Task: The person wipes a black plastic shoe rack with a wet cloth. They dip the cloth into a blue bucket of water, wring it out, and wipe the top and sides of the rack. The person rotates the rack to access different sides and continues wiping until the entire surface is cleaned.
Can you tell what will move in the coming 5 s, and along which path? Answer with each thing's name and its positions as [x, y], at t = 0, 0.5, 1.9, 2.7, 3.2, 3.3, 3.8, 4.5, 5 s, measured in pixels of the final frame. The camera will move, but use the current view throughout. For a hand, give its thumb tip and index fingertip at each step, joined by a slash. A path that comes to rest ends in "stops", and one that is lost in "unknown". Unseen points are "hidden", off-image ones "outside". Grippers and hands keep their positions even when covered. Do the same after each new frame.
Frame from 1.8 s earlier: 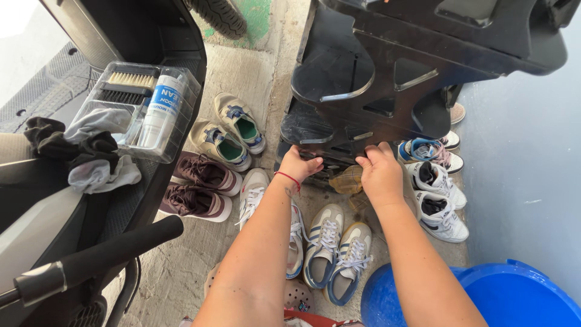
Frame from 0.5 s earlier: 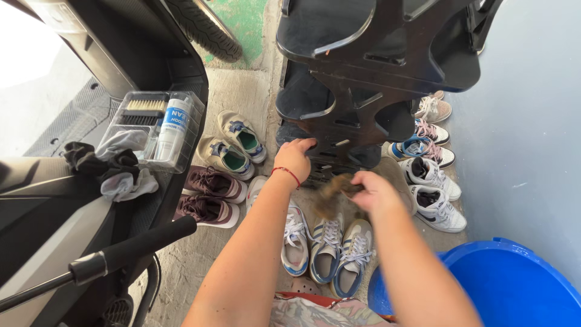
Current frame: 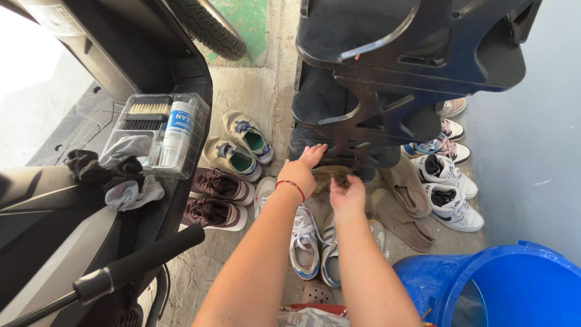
black plastic shoe rack: [377, 86] [375, 92] [367, 99] [376, 82] [367, 83] [367, 82] [367, 81] [370, 73] [368, 74]
brown cloth: [332, 175] [336, 178] [335, 178] [350, 174] [349, 171] [350, 169] [355, 160] [360, 157] [373, 149]
left hand: [305, 178]/[326, 145] [299, 180]/[322, 147] [297, 172]/[316, 149] [318, 175]/[315, 176] [321, 172]/[308, 169] [320, 172]/[308, 169] [321, 168]/[313, 167] [322, 165]/[309, 164] [339, 167]/[316, 161]
right hand: [349, 177]/[351, 171] [367, 182]/[369, 178] [341, 184]/[346, 177] [350, 149]/[355, 145] [351, 140]/[358, 137] [352, 138]/[358, 135] [358, 123]/[368, 118] [360, 122]/[378, 125] [367, 115]/[376, 120]

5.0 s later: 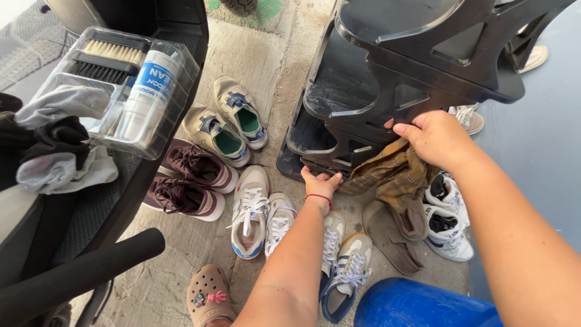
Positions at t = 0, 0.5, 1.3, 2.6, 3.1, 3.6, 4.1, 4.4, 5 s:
black plastic shoe rack: [404, 77] [401, 79] [397, 70] [452, 57] [452, 57] [452, 57] [452, 57] [452, 57] [429, 31]
brown cloth: [392, 173] [397, 170] [392, 162] [364, 219] [352, 142] [349, 119] [318, 149] [391, 241] [388, 175]
left hand: [339, 177]/[314, 165] [338, 176]/[310, 166] [341, 172]/[313, 163] [271, 143]/[274, 143] [357, 153]/[346, 132] [342, 136]/[344, 109] [319, 184]/[311, 177] [464, 134]/[439, 108] outside/[553, 91]
right hand: [396, 129]/[404, 137] [394, 129]/[394, 130] [399, 114]/[397, 117] [393, 187]/[399, 190] [430, 226]/[424, 208] [416, 229]/[414, 208] [406, 222]/[396, 197] [415, 227]/[395, 211] [425, 153]/[411, 145]

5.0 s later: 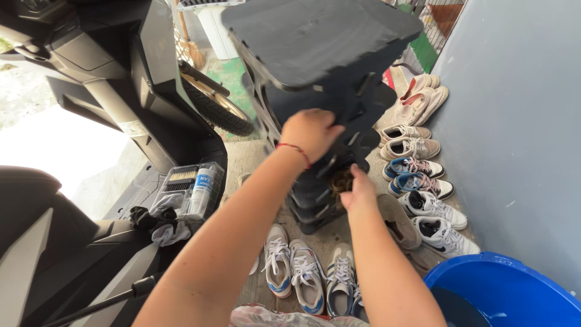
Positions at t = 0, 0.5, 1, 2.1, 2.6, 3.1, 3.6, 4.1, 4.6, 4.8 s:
black plastic shoe rack: [320, 109] [326, 109] [369, 172] stops
brown cloth: [341, 183] [388, 163] [463, 292] outside [460, 317] [423, 321] [479, 324] [448, 314] [483, 319] outside
left hand: [341, 129]/[326, 126] [388, 116]/[384, 109] [440, 244]/[455, 234] [465, 296]/[471, 310] [450, 296]/[445, 296] [426, 288]/[423, 288] [481, 296]/[484, 312] [445, 288]/[432, 275] outside/[467, 309] outside/[485, 313]
right hand: [354, 163]/[347, 161] [391, 152]/[391, 146] [470, 290]/[467, 292] [490, 320]/[486, 323] [480, 310]/[481, 319] [431, 318]/[423, 318] [514, 317]/outside [455, 325]/outside [511, 320]/[505, 316] outside

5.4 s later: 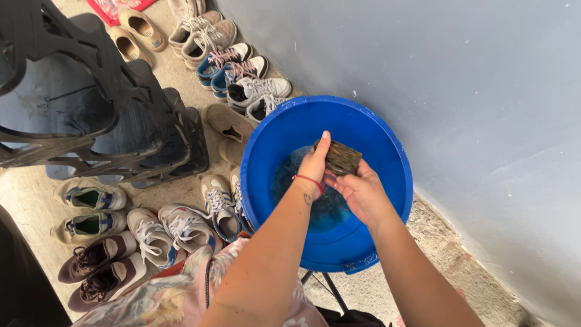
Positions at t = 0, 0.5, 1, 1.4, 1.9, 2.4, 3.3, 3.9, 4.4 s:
brown cloth: [340, 158] [346, 156] [343, 165] [348, 168] [339, 172] [339, 177] [335, 180] [294, 166] [304, 260]
left hand: [326, 135]/[334, 141] [352, 136]/[356, 140] [352, 145]/[359, 148] [351, 142]/[356, 150] [335, 143]/[342, 153] [333, 152]/[339, 161] [333, 161]/[339, 163] [119, 200]/[121, 187] outside
right hand: [340, 175]/[339, 152] [338, 164]/[335, 151] [332, 173]/[328, 166] [320, 185]/[327, 171] [324, 180]/[336, 178] [327, 182]/[335, 178] [328, 188]/[335, 187] [273, 188]/[277, 173] [296, 303]/[306, 286]

